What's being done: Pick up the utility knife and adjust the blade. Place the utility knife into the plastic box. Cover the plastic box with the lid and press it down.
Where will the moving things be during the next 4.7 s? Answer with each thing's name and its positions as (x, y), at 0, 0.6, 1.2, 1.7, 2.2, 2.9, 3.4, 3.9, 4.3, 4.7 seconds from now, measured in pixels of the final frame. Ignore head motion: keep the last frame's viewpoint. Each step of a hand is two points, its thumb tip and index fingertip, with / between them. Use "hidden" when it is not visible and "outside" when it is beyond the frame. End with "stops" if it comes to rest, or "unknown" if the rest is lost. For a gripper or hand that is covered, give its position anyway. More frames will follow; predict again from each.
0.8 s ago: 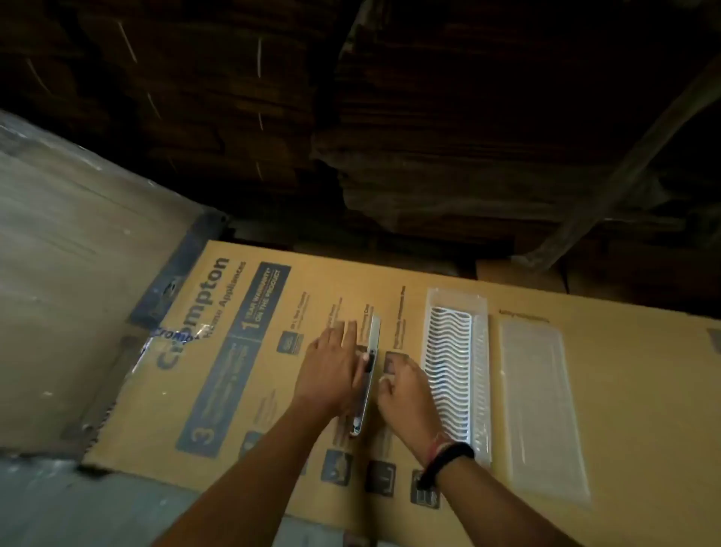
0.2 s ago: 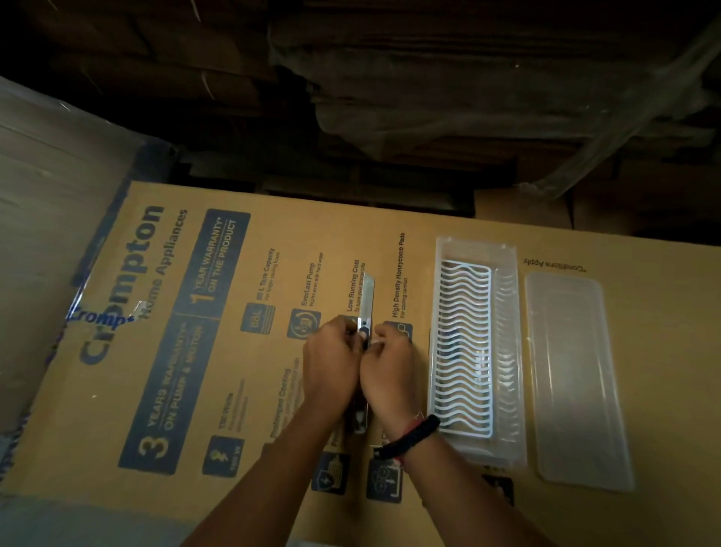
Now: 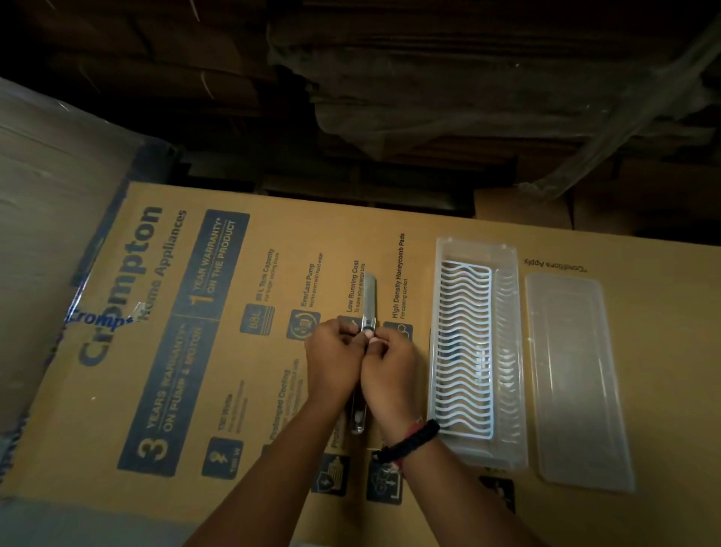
metal utility knife: (364, 354) (390, 348) (438, 367) (453, 368) (460, 361) (473, 367) (480, 354) (461, 340) stops
left hand: (366, 330)/(364, 337) (390, 319)/(390, 327) (437, 354)/(436, 313) (458, 314)/(457, 309) (465, 307)/(459, 299) (479, 359)/(483, 319) (481, 356)/(513, 338) (461, 331)/(446, 289) (458, 331)/(443, 290) (494, 330)/(482, 286)
right hand: (379, 334)/(363, 336) (398, 334)/(369, 352) (447, 350)/(424, 340) (446, 378)/(436, 344) (460, 406)/(455, 364) (477, 395)/(479, 372) (475, 378)/(476, 392) (465, 350)/(467, 354) (461, 353)/(473, 358) (538, 370)/(598, 351)

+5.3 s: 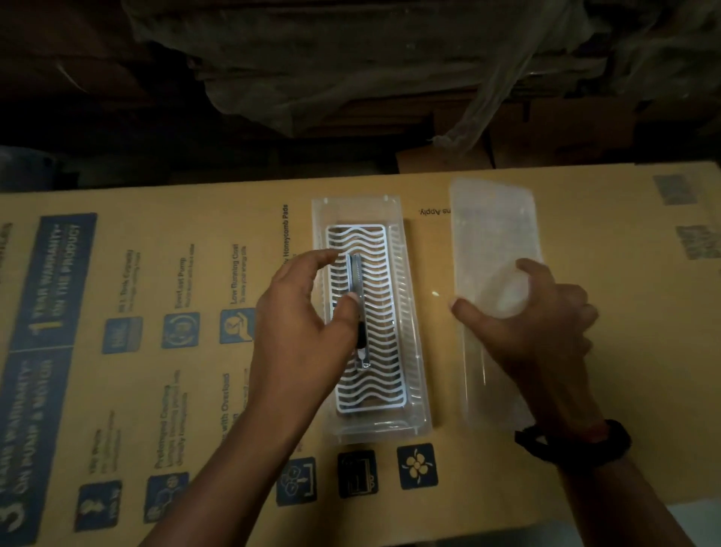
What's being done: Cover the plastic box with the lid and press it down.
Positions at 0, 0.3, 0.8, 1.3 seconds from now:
translucent plastic lid: (501, 297) (387, 309) (371, 317) (369, 315)
left hand: (350, 287)/(339, 242) (334, 255)/(316, 236) (333, 277)/(329, 290) (327, 284)/(321, 265)
right hand: (451, 303)/(520, 263) (326, 322)/(409, 253) (321, 314)/(394, 274) (318, 331)/(391, 279)

